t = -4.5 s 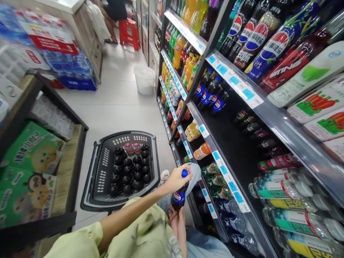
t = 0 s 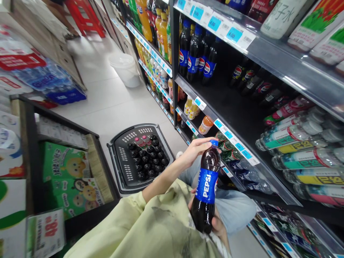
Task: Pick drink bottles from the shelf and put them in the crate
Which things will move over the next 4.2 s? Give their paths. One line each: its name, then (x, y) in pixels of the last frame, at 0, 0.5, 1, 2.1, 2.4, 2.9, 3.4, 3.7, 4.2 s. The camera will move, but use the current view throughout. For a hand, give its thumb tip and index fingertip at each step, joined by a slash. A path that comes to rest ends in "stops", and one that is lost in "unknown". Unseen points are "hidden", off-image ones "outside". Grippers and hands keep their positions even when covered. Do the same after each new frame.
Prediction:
blue-capped Pepsi bottle: (207, 186) (206, 186) (204, 186) (200, 182) (199, 183) (203, 189) (204, 190) stops
left hand: (213, 143)/(218, 141) (212, 142)/(216, 141) (212, 149)/(213, 142) (208, 147)/(207, 145) (208, 149)/(206, 145) (206, 152)/(213, 147) (207, 153)/(215, 149) (209, 157)/(217, 146) (209, 161)/(214, 146)

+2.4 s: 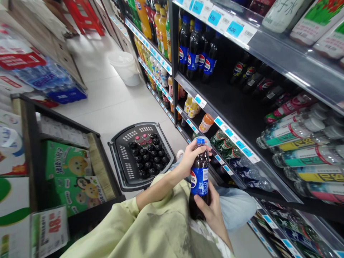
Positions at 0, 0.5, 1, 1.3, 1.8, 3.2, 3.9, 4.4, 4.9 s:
blue-capped Pepsi bottle: (199, 181) (204, 186) (204, 188) (206, 188) (206, 188) (205, 186) stops
left hand: (208, 146)/(206, 143) (207, 149)/(213, 145) (207, 150)/(215, 147) (209, 155)/(217, 144) (209, 158)/(215, 143) (216, 155)/(214, 142) (211, 151)/(213, 142) (203, 147)/(210, 139) (204, 148)/(210, 140)
right hand: (194, 194)/(198, 176) (212, 195)/(193, 185) (210, 197)/(194, 189) (210, 201)/(196, 192) (209, 201)/(198, 189) (212, 191)/(197, 186) (209, 199)/(202, 190) (206, 197)/(205, 183) (206, 191)/(201, 179)

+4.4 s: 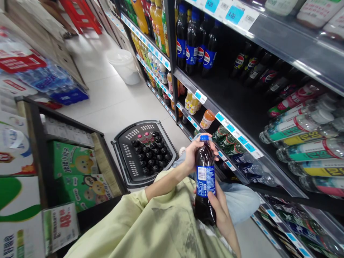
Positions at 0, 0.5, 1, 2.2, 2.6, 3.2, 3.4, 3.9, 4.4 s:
right hand: (207, 193)/(207, 179) (207, 187)/(202, 176) (208, 189)/(206, 173) (205, 187)/(205, 171) unknown

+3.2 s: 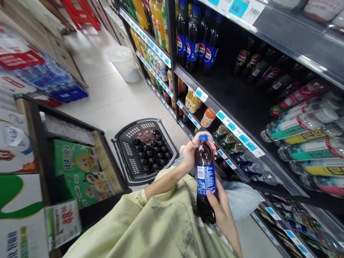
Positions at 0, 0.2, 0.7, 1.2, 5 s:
left hand: (199, 145)/(209, 134) (200, 143)/(209, 133) (208, 143)/(210, 137) (211, 145)/(210, 138) (221, 144)/(229, 149)
right hand: (207, 186)/(207, 168) (206, 186)/(206, 169) (207, 185)/(207, 169) (206, 185)/(207, 169) (201, 198)/(206, 175)

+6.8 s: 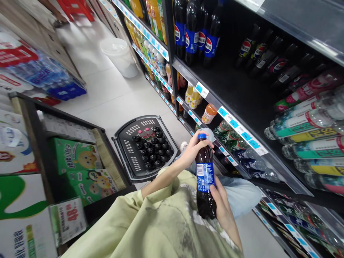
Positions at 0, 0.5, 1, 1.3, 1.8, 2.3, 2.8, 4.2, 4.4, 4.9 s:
blue-capped Pepsi bottle: (205, 177) (204, 177) (205, 179) (207, 180) (208, 182) (208, 180) (209, 176) (207, 172) (209, 178) (216, 181)
left hand: (210, 140)/(206, 137) (204, 136)/(205, 136) (200, 147)/(211, 131) (202, 156)/(214, 132) (207, 157)/(216, 137) (212, 152)/(215, 137) (218, 145)/(216, 136) (209, 130)/(215, 135) (206, 128)/(217, 135) (210, 132)/(220, 135)
right hand: (210, 182)/(207, 171) (213, 179)/(204, 172) (214, 176)/(199, 180) (214, 176)/(196, 184) (215, 175)/(197, 181) (215, 176)/(198, 180) (213, 179)/(201, 184) (205, 178)/(202, 177) (216, 177)/(200, 182) (223, 177)/(203, 183)

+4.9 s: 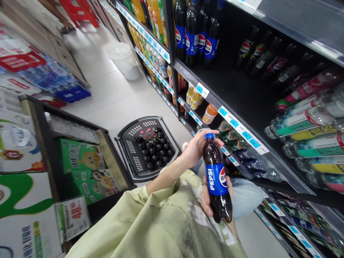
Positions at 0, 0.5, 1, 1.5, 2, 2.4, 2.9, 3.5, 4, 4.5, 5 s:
blue-capped Pepsi bottle: (217, 178) (205, 173) (198, 174) (202, 174) (202, 175) (202, 175) (202, 175) (202, 175) (200, 172) (175, 151) (141, 137)
left hand: (210, 130)/(220, 134) (216, 141)/(213, 135) (199, 131)/(205, 132) unknown
right hand: (223, 175)/(204, 181) (204, 179)/(204, 174) (203, 183)/(199, 171) (201, 187)/(199, 170) (202, 188)/(203, 169) (202, 188)/(204, 170) (201, 188)/(203, 170) (202, 187)/(203, 170) (198, 189)/(194, 174) (185, 166)/(187, 160) (196, 168)/(195, 171)

